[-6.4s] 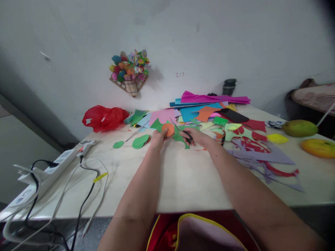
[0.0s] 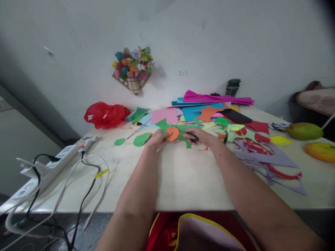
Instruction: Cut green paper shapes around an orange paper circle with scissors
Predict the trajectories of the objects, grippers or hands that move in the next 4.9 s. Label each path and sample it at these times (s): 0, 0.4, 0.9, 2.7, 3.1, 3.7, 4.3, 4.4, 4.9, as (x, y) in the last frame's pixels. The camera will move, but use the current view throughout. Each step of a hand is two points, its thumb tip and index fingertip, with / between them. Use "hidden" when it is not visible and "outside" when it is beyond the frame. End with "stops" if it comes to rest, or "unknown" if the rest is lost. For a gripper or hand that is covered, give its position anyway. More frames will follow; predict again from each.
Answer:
orange paper circle: (172, 133) (172, 133) (172, 134) (170, 133) (172, 132) (176, 132) (179, 125) stops
green paper piece: (164, 126) (164, 126) (164, 127) (162, 125) (165, 124) (170, 123) (176, 115) stops
right hand: (181, 135)/(188, 139) (182, 136)/(189, 139) (184, 136)/(189, 139) (188, 141)/(187, 139) (178, 133)/(184, 138) (177, 131)/(184, 136) (181, 124)/(186, 133) stops

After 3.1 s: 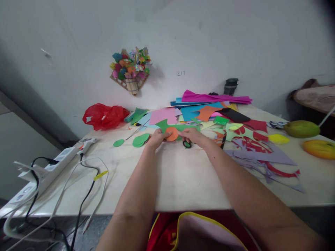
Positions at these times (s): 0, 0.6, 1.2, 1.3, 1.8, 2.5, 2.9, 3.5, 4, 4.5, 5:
orange paper circle: (171, 133) (175, 132) (178, 125) (177, 125) (176, 126) (168, 128) (168, 129) (165, 127) stops
green paper piece: (164, 124) (169, 123) (175, 115) (175, 115) (173, 116) (168, 118) (168, 119) (164, 118) stops
black-handled scissors: (185, 140) (185, 140) (185, 140) (185, 140) (185, 140) (185, 140) (183, 137) (186, 131) (184, 133) stops
right hand: (176, 133)/(183, 138) (176, 131)/(182, 136) (180, 124)/(185, 133) (179, 124)/(185, 133) (177, 125)/(183, 134) (188, 134)/(189, 134) (189, 142)/(187, 138) (186, 131)/(183, 130) (179, 132)/(186, 137) (179, 132)/(184, 137) (179, 131)/(184, 137)

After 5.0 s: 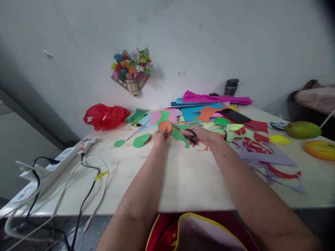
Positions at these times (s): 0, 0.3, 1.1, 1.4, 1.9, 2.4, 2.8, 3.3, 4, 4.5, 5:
green paper piece: (165, 118) (168, 117) (171, 117) stops

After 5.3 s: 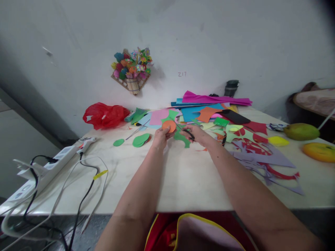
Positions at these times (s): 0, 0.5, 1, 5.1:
green paper piece: (173, 116) (174, 117) (175, 117) (179, 123)
left hand: (170, 126)/(171, 125) (171, 127)/(173, 126) (172, 127)/(173, 126) (173, 133)/(175, 131)

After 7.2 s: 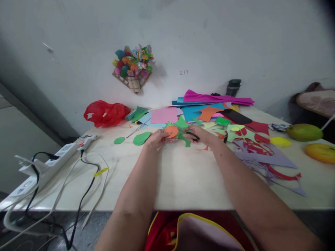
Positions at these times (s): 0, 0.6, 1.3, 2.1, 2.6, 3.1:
orange paper circle: (171, 132) (171, 133) (170, 133) (163, 127) (174, 131) (178, 133)
green paper piece: (180, 124) (180, 125) (180, 125) (167, 117) (183, 123) (186, 126)
black-handled scissors: hidden (188, 133) (187, 135) (183, 141) stops
left hand: (173, 133)/(174, 134) (172, 134)/(173, 135) (172, 135)/(174, 134) (166, 127)/(166, 125) (177, 132)/(178, 131) (182, 133)/(182, 133)

